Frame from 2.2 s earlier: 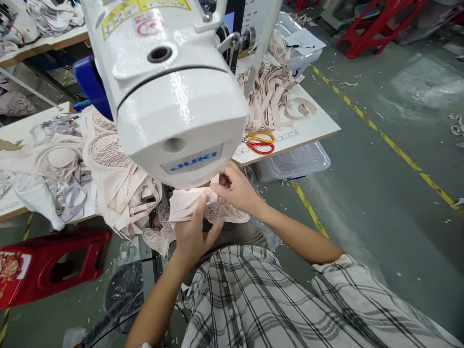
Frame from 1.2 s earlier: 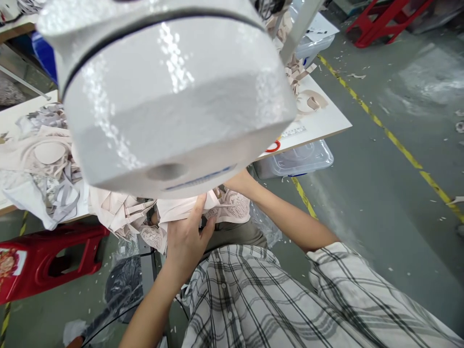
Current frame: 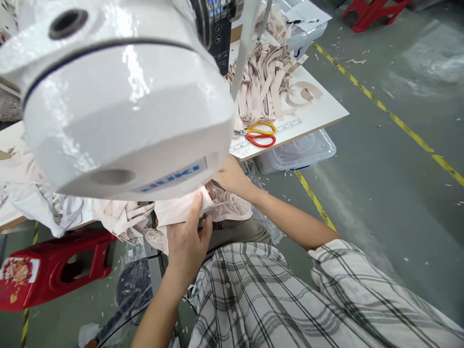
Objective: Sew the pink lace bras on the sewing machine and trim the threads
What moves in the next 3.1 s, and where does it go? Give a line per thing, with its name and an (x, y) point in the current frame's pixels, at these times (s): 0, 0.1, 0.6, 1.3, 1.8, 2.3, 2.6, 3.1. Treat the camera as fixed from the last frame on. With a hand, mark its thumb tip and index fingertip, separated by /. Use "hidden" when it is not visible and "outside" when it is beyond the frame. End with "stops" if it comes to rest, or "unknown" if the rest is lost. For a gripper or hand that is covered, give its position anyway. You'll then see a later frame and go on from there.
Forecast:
pink lace bra: (203, 206) (203, 206) (203, 206) (200, 205) (234, 207) (228, 209) (221, 218) (217, 217)
left hand: (208, 217)/(200, 193) (207, 217)/(199, 194) (205, 217)/(198, 194) (213, 222)/(184, 198) (237, 250)/(225, 220) (222, 244)/(226, 236) (212, 249)/(216, 261) (208, 239)/(203, 242)
right hand: (199, 167)/(197, 165) (203, 165)/(200, 162) (210, 168)/(209, 168) (216, 189)/(215, 182) (235, 209)/(236, 220) (230, 239)/(230, 241) (228, 237)/(230, 237) (217, 237)/(214, 237)

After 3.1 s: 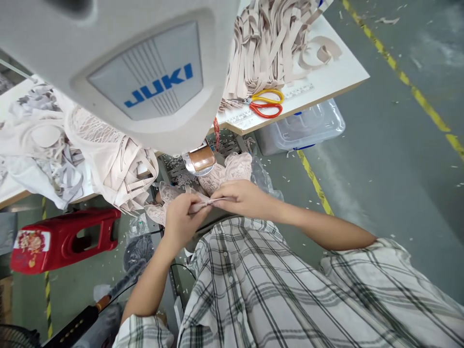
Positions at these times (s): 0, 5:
pink lace bra: (214, 184) (231, 183)
left hand: (205, 205)/(200, 208) (198, 202)/(190, 196)

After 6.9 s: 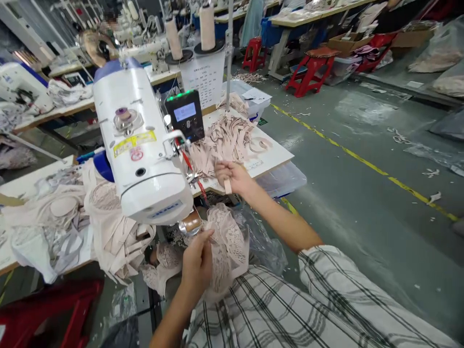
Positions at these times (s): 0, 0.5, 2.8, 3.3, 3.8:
pink lace bra: (225, 249) (214, 252) (201, 246) (201, 243) (200, 241)
pink bra strap: (227, 182) (213, 223) hidden hidden hidden
left hand: (209, 242)/(213, 231) (215, 238)/(219, 250) (192, 226)/(197, 221) (191, 231)/(195, 226) (187, 234)/(191, 229)
right hand: (217, 156)/(220, 169) (211, 222)/(207, 225) unknown

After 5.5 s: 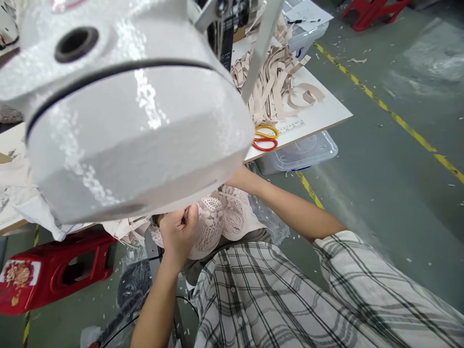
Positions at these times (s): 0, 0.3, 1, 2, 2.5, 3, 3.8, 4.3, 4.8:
pink lace bra: (205, 224) (207, 223) (210, 220) (200, 225) (220, 224) (226, 247) (291, 263) (239, 234) (230, 242)
pink bra strap: hidden hidden hidden hidden (256, 199) (274, 199) (300, 199) (295, 181) (224, 234)
left hand: (193, 206)/(196, 199) (193, 206)/(196, 197) (190, 207)/(193, 199) (177, 209)/(180, 209) (202, 220)/(194, 218) (205, 233)/(208, 245) (256, 274)/(245, 277) (174, 223)/(172, 221) (223, 245)/(224, 232)

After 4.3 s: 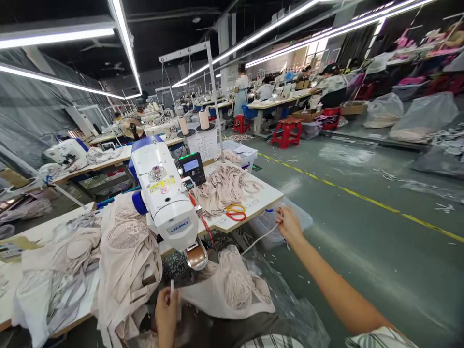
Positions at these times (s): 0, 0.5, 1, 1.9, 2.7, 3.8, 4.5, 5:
pink lace bra: (231, 290) (220, 289) (222, 291) (215, 287) (211, 302) (218, 282) (216, 276) (216, 272)
pink bra strap: (260, 239) (215, 282) (221, 282) hidden (215, 287) (217, 267) (207, 254) (204, 251)
left hand: (177, 286)/(175, 289) (214, 291)/(215, 282) (213, 287)/(213, 299) (206, 298)/(211, 301) (203, 282)/(206, 290) (207, 280)/(208, 278) (200, 265)/(200, 265) (192, 270)/(199, 258)
right hand: (276, 200)/(277, 209) (220, 288)/(221, 281) (217, 287)/(216, 289) (216, 303)/(216, 313) (211, 290)/(207, 292) (213, 273)/(212, 278) (204, 257)/(205, 261) (203, 250)/(207, 256)

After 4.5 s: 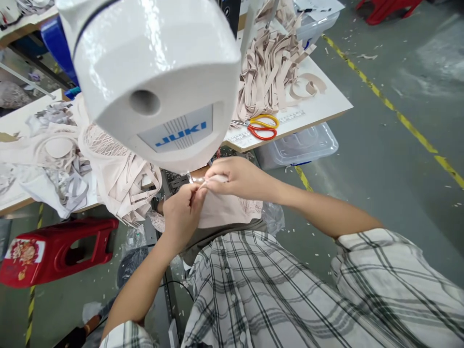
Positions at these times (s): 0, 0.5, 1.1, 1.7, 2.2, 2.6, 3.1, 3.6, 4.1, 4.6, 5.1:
pink lace bra: (223, 207) (223, 200) (212, 197) (220, 187) (224, 184) (223, 185) (214, 184) (186, 238) (197, 215) (202, 216) (213, 212)
pink bra strap: (214, 180) (209, 174) (221, 162) hidden hidden hidden hidden hidden hidden hidden hidden
left hand: (202, 192)/(202, 190) (191, 193)/(201, 181) (187, 191)/(200, 180) (200, 187)/(203, 179) (201, 184)/(202, 178) (198, 187)/(199, 174) (190, 192)/(187, 186) (175, 210)/(179, 223) (184, 205)/(186, 212) (191, 208)/(198, 208) (200, 198)/(198, 212)
right hand: (210, 185)/(210, 188) (208, 175)/(213, 182) (212, 186)/(212, 163) (213, 166)/(200, 163) (213, 164)/(197, 158) (212, 164)/(200, 158) (214, 169)/(214, 161) (193, 240)/(192, 233) (194, 208)/(195, 205) (198, 207)/(194, 199) (238, 163)/(229, 158)

